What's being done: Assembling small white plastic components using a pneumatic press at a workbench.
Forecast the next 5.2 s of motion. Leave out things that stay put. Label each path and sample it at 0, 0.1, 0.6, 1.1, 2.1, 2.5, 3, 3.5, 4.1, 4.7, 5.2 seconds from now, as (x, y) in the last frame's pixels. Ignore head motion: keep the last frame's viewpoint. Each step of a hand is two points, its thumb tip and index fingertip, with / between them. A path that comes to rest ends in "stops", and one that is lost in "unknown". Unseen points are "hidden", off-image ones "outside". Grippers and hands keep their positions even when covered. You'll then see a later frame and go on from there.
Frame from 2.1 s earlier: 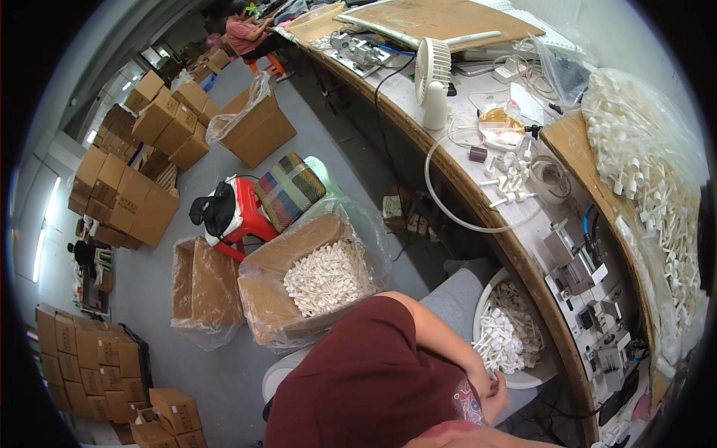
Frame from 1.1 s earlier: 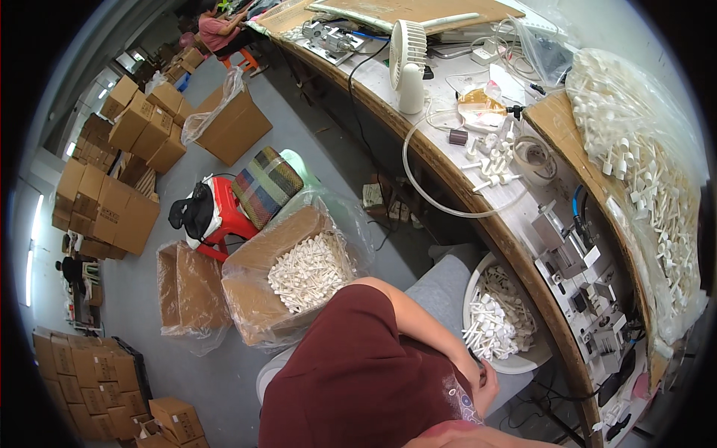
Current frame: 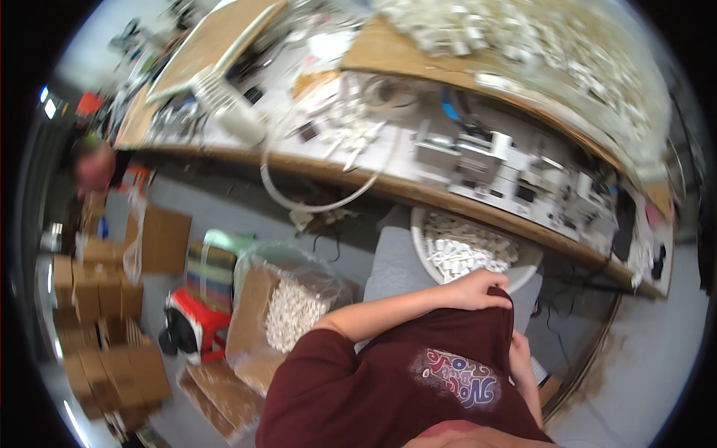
left hand: (506, 308)/(493, 295) (501, 309)/(490, 296) (441, 442)/(440, 439) outside (538, 428)/(543, 427) (533, 428)/(536, 428) (526, 436)/(527, 433) outside (504, 440)/(499, 434) (364, 415)/(302, 351) (397, 426)/(382, 422)
right hand: (502, 335)/(493, 331) (510, 345)/(496, 347) (497, 310)/(500, 312) (466, 294)/(465, 294) (412, 303)/(414, 296) (412, 305)/(414, 297) (409, 308)/(410, 299) (409, 312)/(410, 302) (427, 324)/(424, 310) (551, 66)/(552, 64) (494, 38)/(509, 1)

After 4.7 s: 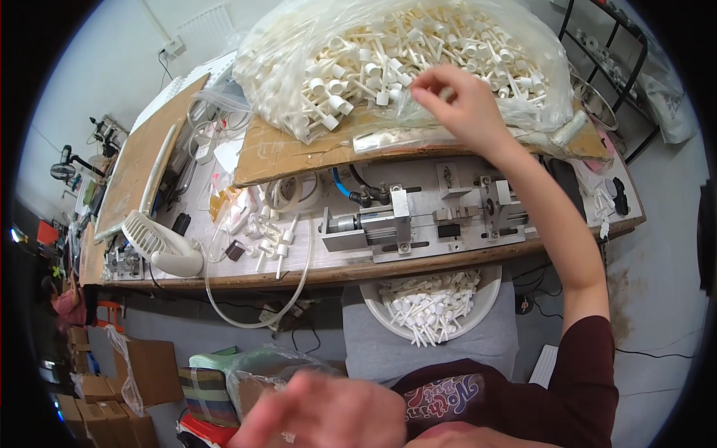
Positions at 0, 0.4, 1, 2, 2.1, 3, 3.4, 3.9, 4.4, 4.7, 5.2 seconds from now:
white plastic stem with cap: hidden hidden hidden (426, 104) (426, 104) (444, 213) (444, 213) (451, 223) hidden hidden hidden
white plastic stem with cap: hidden hidden hidden hidden hidden (494, 100) (498, 122) (472, 223) (444, 210) (445, 208) hidden
white plastic stem with cap: hidden hidden hidden hidden hidden (391, 115) (391, 115) (391, 115) (389, 114) (395, 104) (443, 217)
left hand: outside outside (406, 384)/(389, 318) (426, 113)/(423, 99) (425, 113)/(422, 98) (450, 255)/(451, 236) (451, 255)/(451, 238) (447, 233)/(442, 216) (387, 119)/(385, 103) (390, 118)/(385, 104) (443, 252)/(447, 227)
right hand: (414, 93)/(417, 89) (361, 89)/(363, 42) (385, 78)/(389, 57) (479, 119)/(478, 110) (481, 119)/(480, 110) (498, 105)/(494, 90) (512, 143)/(500, 122) (478, 251)/(479, 231) (460, 256)/(458, 246) (458, 255)/(458, 248) (442, 99)/(446, 69)

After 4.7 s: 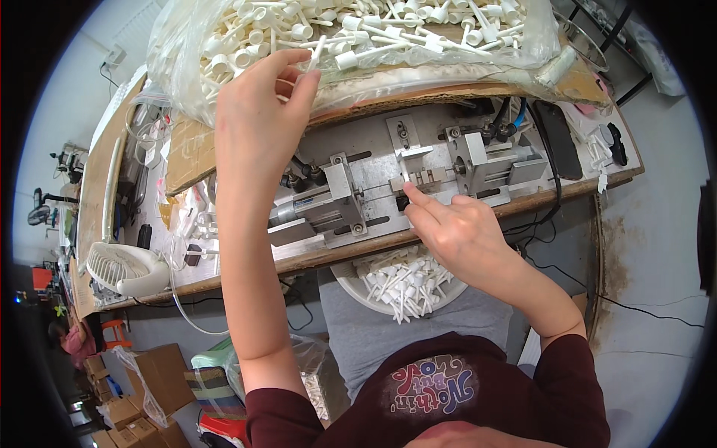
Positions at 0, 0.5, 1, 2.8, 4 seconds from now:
white plastic stem with cap: (315, 57) (397, 190) (409, 171) hidden hidden
left hand: (311, 76)/(304, 61) (404, 234)/(403, 203) (417, 228)/(420, 204) (443, 292)/(436, 295) (416, 241)/(412, 215)
right hand: (428, 229)/(426, 221) (382, 39)/(385, 2) (385, 37)/(390, 20) outside (466, 216)/(481, 203)

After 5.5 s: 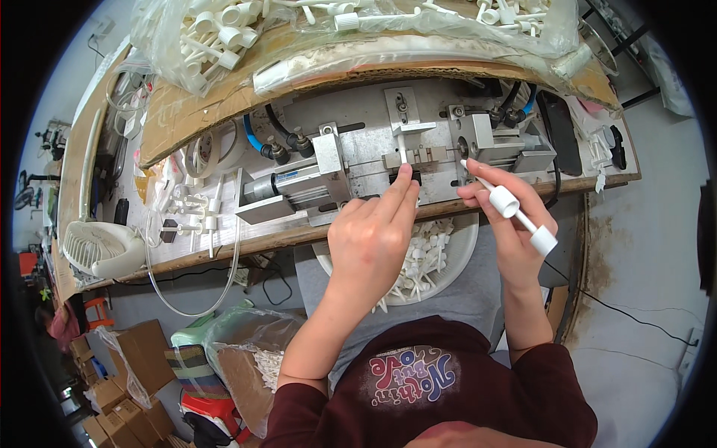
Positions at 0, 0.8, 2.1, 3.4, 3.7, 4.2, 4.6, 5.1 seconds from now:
white plastic stem with cap: (493, 190) (402, 194) (399, 218) hidden hidden hidden hidden hidden
white plastic stem with cap: (530, 226) (504, 248) (437, 182) hidden hidden hidden hidden hidden
white plastic stem with cap: (362, 20) (362, 20) (377, 20) (404, 166) (405, 153) (408, 188) hidden hidden
bunch of white plastic stems: hidden hidden hidden (336, 5) outside (457, 178) (479, 201) (492, 206)
white plastic stem with cap: hidden hidden hidden hidden hidden (404, 164) (392, 194) (404, 167)
white plastic stem with cap: hidden hidden hidden hidden hidden hidden (440, 207) (460, 191)
white plastic stem with cap: hidden hidden hidden hidden hidden hidden (466, 190) (490, 187)
white plastic stem with cap: hidden hidden hidden hidden hidden (507, 173) (522, 191) (536, 213)
left hand: (407, 210)/(409, 187) (422, 234)/(413, 200) (371, 29)/(370, 14) (410, 219)/(413, 197) (409, 210)/(411, 186) (414, 215)/(396, 155) (386, 219)/(381, 182) (411, 217)/(411, 195)
right hand: (482, 194)/(478, 165) (462, 209)/(459, 187) (431, 220)/(438, 197) (334, 16)/outside (373, 12)/outside (451, 200)/(448, 179) (478, 219)/(471, 199) (488, 216)/(484, 197)

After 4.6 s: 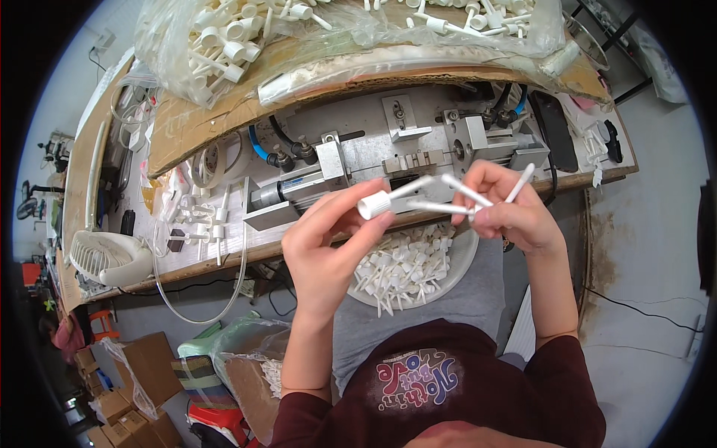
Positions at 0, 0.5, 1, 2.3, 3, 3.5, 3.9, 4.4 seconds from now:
bunch of white plastic stems: (476, 199) (490, 204) (490, 211) (484, 227) hidden hidden hidden hidden
white plastic stem with cap: (392, 196) (403, 171) (400, 160) hidden hidden hidden hidden hidden
white plastic stem with cap: (439, 207) (457, 191) (459, 191) (406, 177) hidden hidden hidden hidden
white plastic stem with cap: (464, 189) (486, 185) (490, 189) (462, 222) (401, 160) (406, 189) hidden hidden
white plastic stem with cap: (518, 187) (533, 208) (527, 219) (496, 234) (483, 236) (428, 204) (403, 205) (420, 217)
left hand: (387, 221)/(382, 185) (412, 220)/(412, 197) (416, 219)/(412, 191) (447, 265)/(448, 233) (411, 214)/(413, 190) (425, 258)/(430, 226) (402, 261)/(405, 236) (409, 265)/(420, 245)
right hand: (477, 217)/(469, 198) (486, 214)/(481, 196) (482, 210)/(479, 186) (458, 213)/(446, 216) (493, 205)/(456, 218) (464, 156)/(451, 152) outside/(381, 447) outside

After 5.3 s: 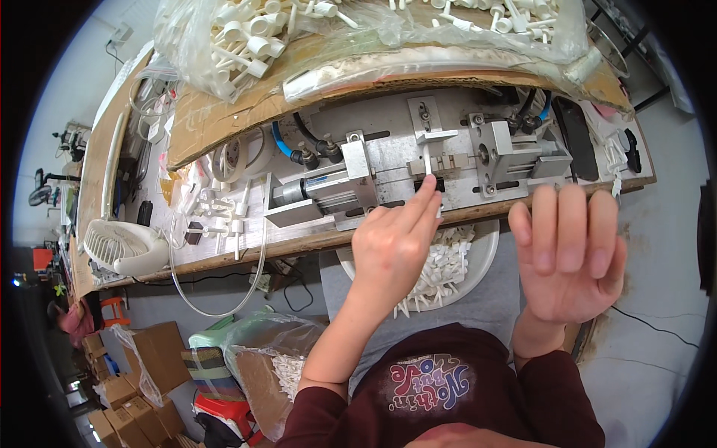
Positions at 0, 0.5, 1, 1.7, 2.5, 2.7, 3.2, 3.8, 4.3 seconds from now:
left hand: (431, 220)/(433, 196) (439, 209)/(434, 197) (462, 236)/(454, 226) (385, 253)/(365, 231) (381, 262)/(348, 241) (383, 261)/(350, 241) (376, 270)/(340, 247) (390, 291)/(365, 266) (415, 297)/(408, 280)
right hand: (632, 245)/(594, 267) (577, 216)/(563, 220) (471, 226)/(474, 224) (440, 263)/(437, 230) (421, 229)/(429, 193) (421, 224)/(433, 190) (438, 263)/(438, 226) (439, 2)/outside (451, 40)/(454, 28)

